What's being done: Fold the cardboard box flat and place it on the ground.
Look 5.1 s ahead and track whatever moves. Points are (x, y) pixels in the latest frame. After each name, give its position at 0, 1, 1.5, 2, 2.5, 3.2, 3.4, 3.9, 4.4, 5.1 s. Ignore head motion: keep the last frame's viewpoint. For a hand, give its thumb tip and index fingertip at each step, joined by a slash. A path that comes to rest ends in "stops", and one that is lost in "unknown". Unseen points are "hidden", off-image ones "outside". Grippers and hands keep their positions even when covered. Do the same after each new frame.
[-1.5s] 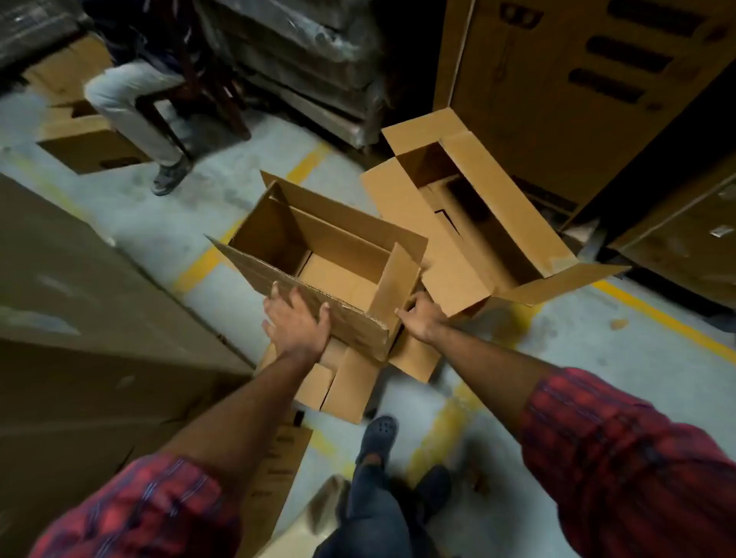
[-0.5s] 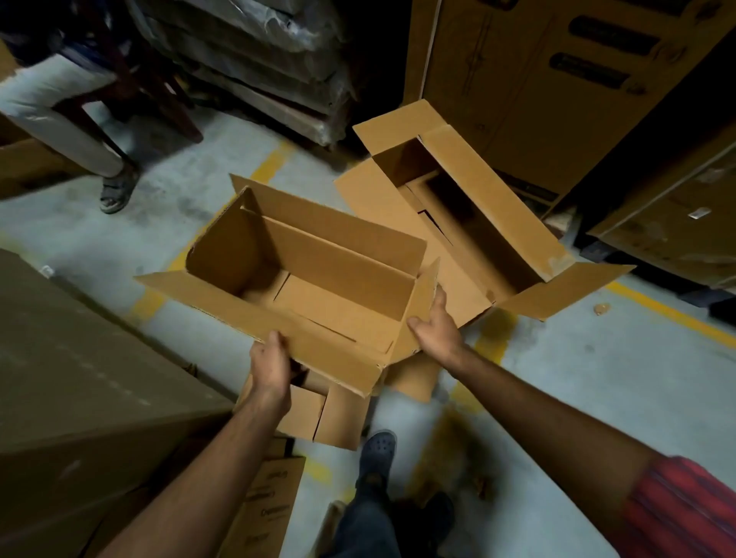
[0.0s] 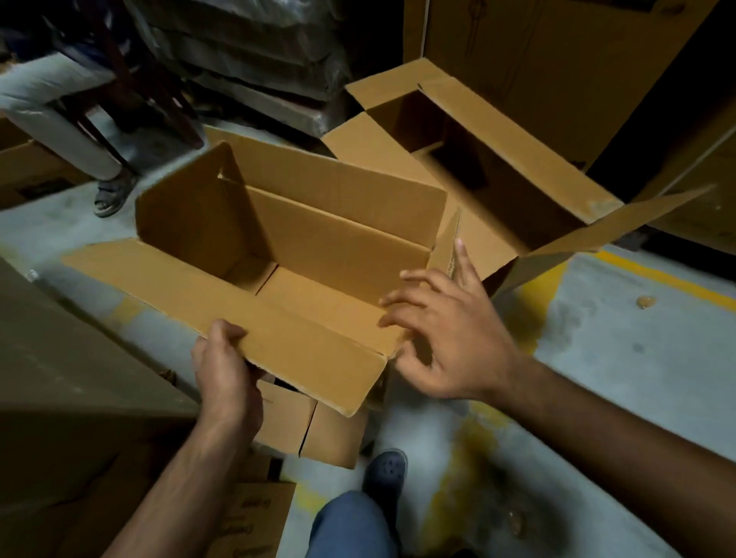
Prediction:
brown boAt cardboard box: (293, 267) outside outside outside outside outside outside outside outside outside
left hand: (239, 323)/(234, 321) (201, 459)/(203, 422) (445, 489)/(476, 480) outside/(515, 501) outside/(553, 510) (539, 549)/(550, 541) outside outside/(566, 549) outside/(513, 508) (552, 551)/(556, 515)
right hand: (399, 350)/(386, 330) (496, 545)/(502, 523) outside outside outside outside outside outside outside outside

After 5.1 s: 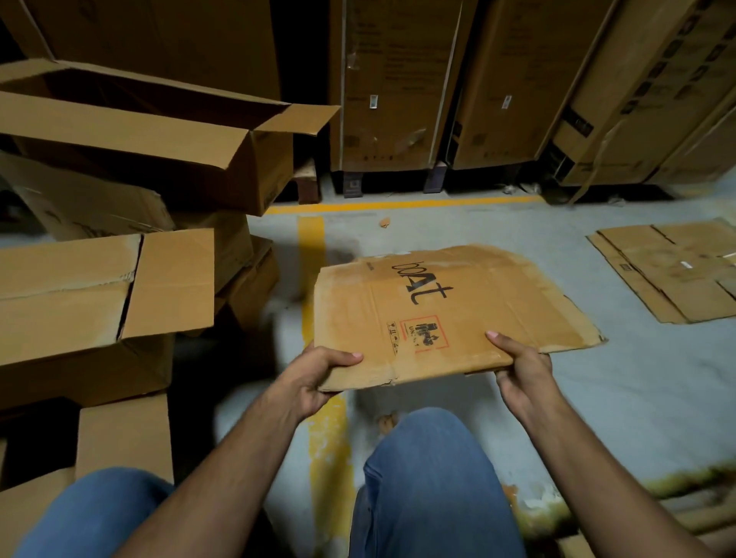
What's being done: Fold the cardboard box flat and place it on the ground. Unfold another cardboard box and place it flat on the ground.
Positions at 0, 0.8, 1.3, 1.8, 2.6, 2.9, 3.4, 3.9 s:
brown boAt cardboard box: (443, 316) (462, 254) (447, 301) (437, 320) (406, 424) stops
brown Crompton ceiling fan box: (81, 316) (81, 316) (81, 316) (81, 316) (81, 316) (81, 316) (81, 316) outside
left hand: (360, 363)/(356, 342) (412, 298)/(388, 286) (421, 361)/(400, 350) (407, 399)/(384, 387) (317, 319)/(311, 300) (237, 315)/(232, 282) outside outside
right hand: (484, 337)/(494, 329) (500, 300)/(500, 296) (490, 359)/(500, 360) (474, 387)/(503, 402) (350, 331)/(353, 326) (234, 299)/(234, 286) (13, 338)/(21, 298) outside/(8, 305)

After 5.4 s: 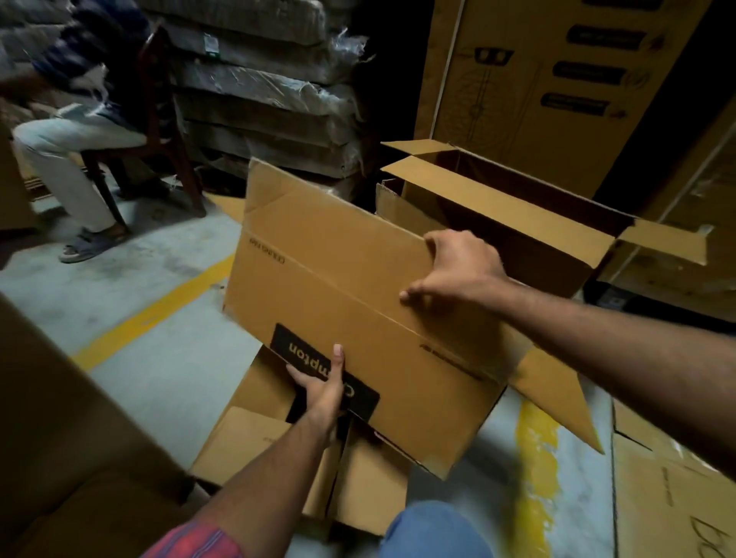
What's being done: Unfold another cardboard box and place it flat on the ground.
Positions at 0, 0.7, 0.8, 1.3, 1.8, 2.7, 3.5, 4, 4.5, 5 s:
brown Crompton ceiling fan box: (368, 316) (638, 341) (685, 344) outside outside outside outside outside outside outside
left hand: (336, 341)/(295, 369) (479, 347)/(539, 377) (524, 359)/(585, 387) outside outside outside outside outside outside outside
right hand: (396, 292)/(417, 257) outside outside outside outside outside outside outside outside outside

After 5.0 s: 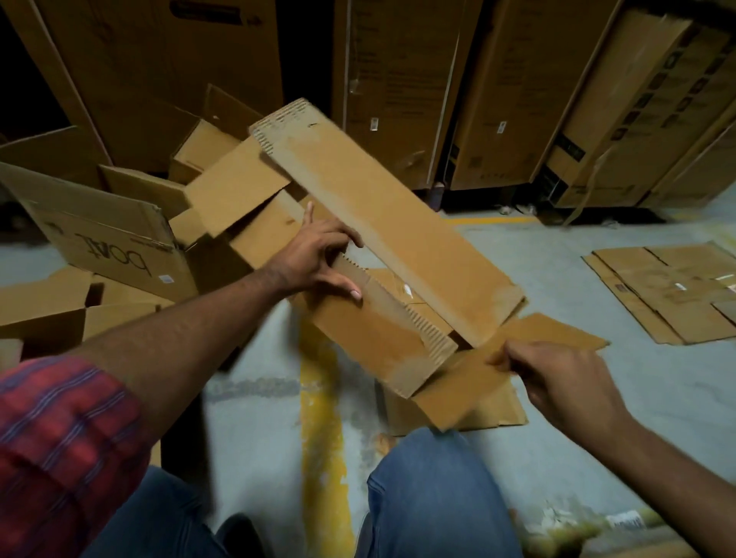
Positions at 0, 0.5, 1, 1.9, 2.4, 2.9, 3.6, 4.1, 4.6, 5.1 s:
brown Crompton ceiling fan box: (368, 276) (343, 338) (315, 367) (321, 324) (308, 306) (352, 307) (337, 287) (351, 261) (404, 246) (427, 315)
left hand: (360, 291)/(345, 258) (348, 297)/(327, 279) (349, 308)/(326, 291) (359, 315)/(334, 297) (327, 275)/(301, 250) (337, 223)/(306, 207) (334, 216)/(324, 198) (346, 184)/(334, 177) (324, 175)/(318, 179) (371, 271)/(349, 266)
right hand: (519, 364)/(506, 366) (534, 353)/(524, 374) (411, 375)/(432, 318) (408, 331)/(421, 279) (449, 297)/(447, 299) (508, 293)/(504, 292) (478, 229)/(489, 207) (400, 304)/(407, 297) (446, 313)/(450, 321) (488, 319)/(518, 328)

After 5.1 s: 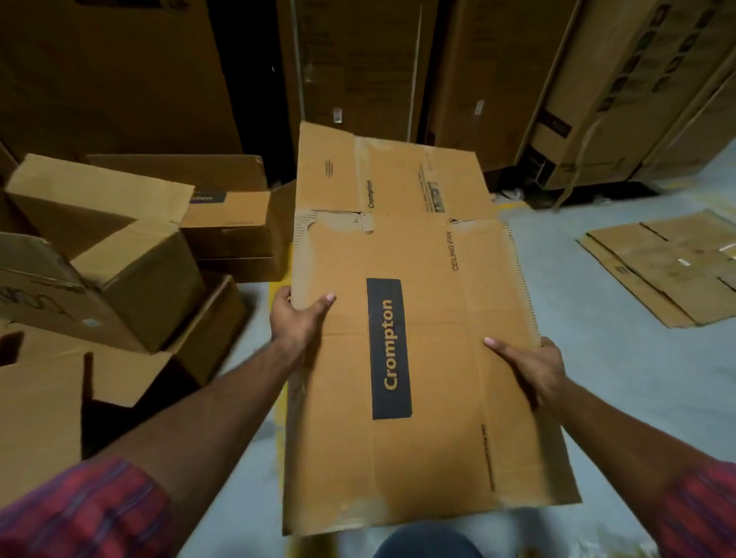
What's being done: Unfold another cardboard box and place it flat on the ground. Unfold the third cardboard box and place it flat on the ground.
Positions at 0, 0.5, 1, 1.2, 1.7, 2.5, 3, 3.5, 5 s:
brown Crompton ceiling fan box: (414, 328) (446, 382) (440, 389) (431, 391) (434, 386) (389, 328) stops
brown ceiling fan cardboard box: (35, 420) (35, 420) (35, 420) (35, 420) (35, 420) (35, 420) (35, 420) outside outside
left hand: (334, 294)/(307, 289) (371, 363)/(352, 356) (384, 385)/(363, 371) (386, 394)/(351, 373) (383, 415)/(354, 383) (91, 414)/(47, 355) outside outside outside
right hand: (484, 340)/(520, 343) (489, 354)/(531, 353) (499, 380)/(520, 372) (465, 397)/(492, 369) (418, 424)/(432, 391) (160, 407)/(186, 340) outside/(29, 436) (45, 506)/(77, 473) outside

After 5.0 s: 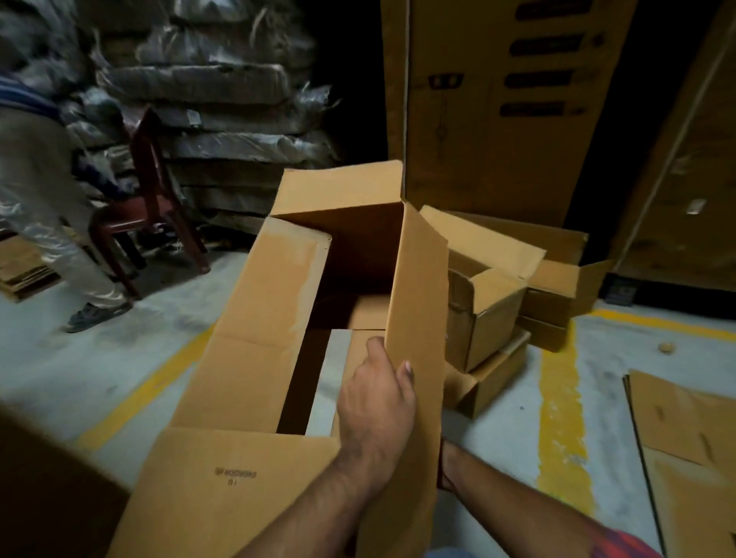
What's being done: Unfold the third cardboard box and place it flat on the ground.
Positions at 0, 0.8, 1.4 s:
brown ceiling fan cardboard box: (316, 374) outside outside
left hand: (413, 354)/(390, 339) outside outside/(685, 321)
right hand: (397, 433)/(384, 465) outside outside

